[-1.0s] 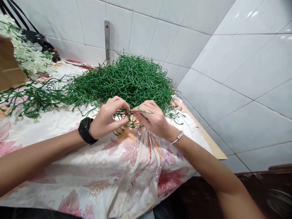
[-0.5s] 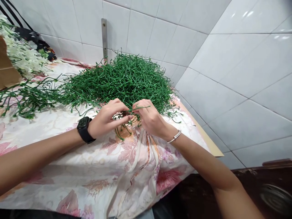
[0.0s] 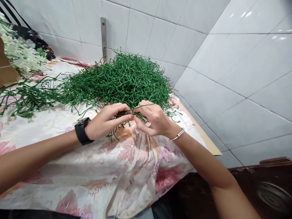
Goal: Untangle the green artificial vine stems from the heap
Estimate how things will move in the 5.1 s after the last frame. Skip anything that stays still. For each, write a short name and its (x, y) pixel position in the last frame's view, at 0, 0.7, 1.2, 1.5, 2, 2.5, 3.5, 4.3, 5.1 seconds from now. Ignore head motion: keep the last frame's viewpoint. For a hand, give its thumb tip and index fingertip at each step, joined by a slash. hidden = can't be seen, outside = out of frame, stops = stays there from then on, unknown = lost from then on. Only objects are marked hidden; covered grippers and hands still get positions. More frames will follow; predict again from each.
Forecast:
green artificial vine stem: (126, 117) (127, 119) (128, 119) (129, 121) (129, 121) (121, 118) (114, 102) (108, 96) (20, 21)
left hand: (133, 116)/(129, 119) (133, 118)/(125, 123) (133, 117)/(123, 122) (135, 120)/(126, 125) (136, 121)/(127, 126) (130, 116)/(123, 122) (121, 98)/(119, 101) (117, 96)/(116, 95) (42, 29)/(45, 34)
right hand: (136, 118)/(134, 114) (138, 118)/(142, 116) (140, 114)/(144, 114) (142, 118)/(148, 117) (143, 117)/(152, 117) (245, 81)/(207, 98) (150, 37)/(144, 17) (128, 109)/(124, 93) (107, 117)/(99, 107)

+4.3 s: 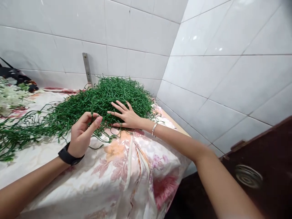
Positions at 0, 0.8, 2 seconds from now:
green artificial vine stem: (93, 120) (8, 74) (70, 95)
left hand: (101, 119)/(100, 118) (28, 76)/(30, 80) (82, 100)/(80, 103)
right hand: (115, 126)/(109, 112) (95, 139)/(86, 131) (114, 130)/(104, 125)

